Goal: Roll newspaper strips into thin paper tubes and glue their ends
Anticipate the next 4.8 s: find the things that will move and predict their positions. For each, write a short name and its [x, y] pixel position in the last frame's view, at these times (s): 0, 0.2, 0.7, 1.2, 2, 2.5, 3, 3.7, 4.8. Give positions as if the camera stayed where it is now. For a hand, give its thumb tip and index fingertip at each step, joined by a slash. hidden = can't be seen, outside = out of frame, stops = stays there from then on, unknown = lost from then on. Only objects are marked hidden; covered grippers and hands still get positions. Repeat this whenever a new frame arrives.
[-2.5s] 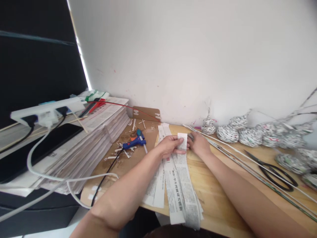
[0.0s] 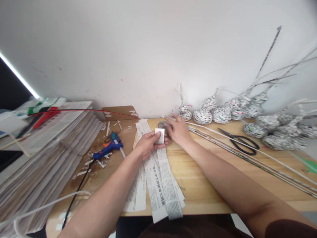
right hand: [166, 123]/[165, 120] [164, 121]/[163, 127] [161, 130]/[158, 132] stops

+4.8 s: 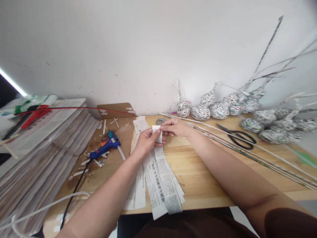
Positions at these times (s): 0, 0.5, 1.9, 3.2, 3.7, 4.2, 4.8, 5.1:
left hand: [163, 129]/[164, 131] [164, 131]/[167, 131] [164, 131]/[165, 134] [165, 131]/[165, 134] [167, 133]/[166, 133] [166, 132]/[166, 135] [169, 134]/[169, 135] [167, 133]/[170, 137]

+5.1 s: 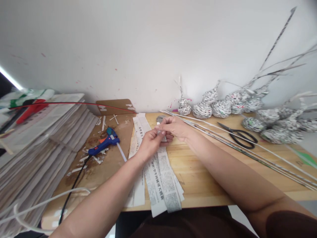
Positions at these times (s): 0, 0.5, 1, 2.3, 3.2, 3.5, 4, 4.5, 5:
left hand: [168, 130]/[170, 134] [170, 132]/[173, 135] [170, 131]/[172, 135] [172, 133]/[175, 138] [172, 134]/[176, 139] [171, 134]/[176, 139] [172, 135]/[176, 140] stops

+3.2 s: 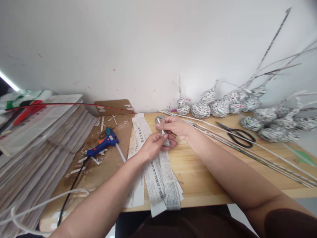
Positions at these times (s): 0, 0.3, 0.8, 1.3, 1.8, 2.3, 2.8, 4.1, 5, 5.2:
right hand: [156, 125]/[164, 128] [158, 125]/[157, 130] [157, 125]/[162, 128] [158, 125]/[159, 130] [158, 125]/[163, 129] [158, 126]/[159, 130] [159, 124]/[162, 128] [164, 123]/[163, 122] [159, 121]/[158, 126] [160, 121]/[159, 125]

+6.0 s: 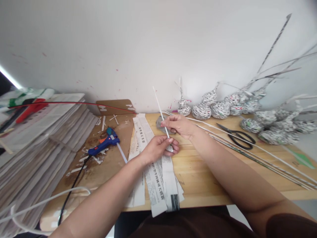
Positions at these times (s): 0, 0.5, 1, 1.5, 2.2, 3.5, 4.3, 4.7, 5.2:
newspaper strip rolled into a thin tube: [167, 159] [167, 158] [168, 158] [168, 158] [168, 157] [172, 152] [163, 152] [169, 151] [171, 152]
left hand: [175, 138]/[178, 144] [175, 138]/[178, 144] [176, 138]/[179, 144] [175, 138]/[178, 144] [176, 138]/[178, 144] [171, 135]/[177, 141] [159, 125]/[165, 130] [173, 138]/[176, 145] [178, 142]/[181, 148]
right hand: [162, 122]/[164, 127] [163, 122]/[162, 126] [162, 124]/[162, 127] [163, 124]/[163, 127] [163, 125]/[162, 128] [163, 119]/[160, 130] [188, 228]/[184, 229] [166, 126]/[160, 131] [165, 128]/[167, 131]

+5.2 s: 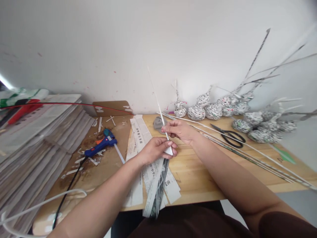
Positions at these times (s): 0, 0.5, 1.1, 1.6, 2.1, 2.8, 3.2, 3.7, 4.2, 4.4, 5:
right hand: [162, 129]/[164, 132] [164, 127]/[162, 132] [165, 126]/[165, 130] [166, 127]/[163, 132] [166, 127]/[167, 131] [166, 130]/[168, 134] [166, 130]/[167, 134] [167, 129]/[165, 132] [167, 129]/[168, 133] [167, 131]/[165, 135] [161, 129]/[161, 124]

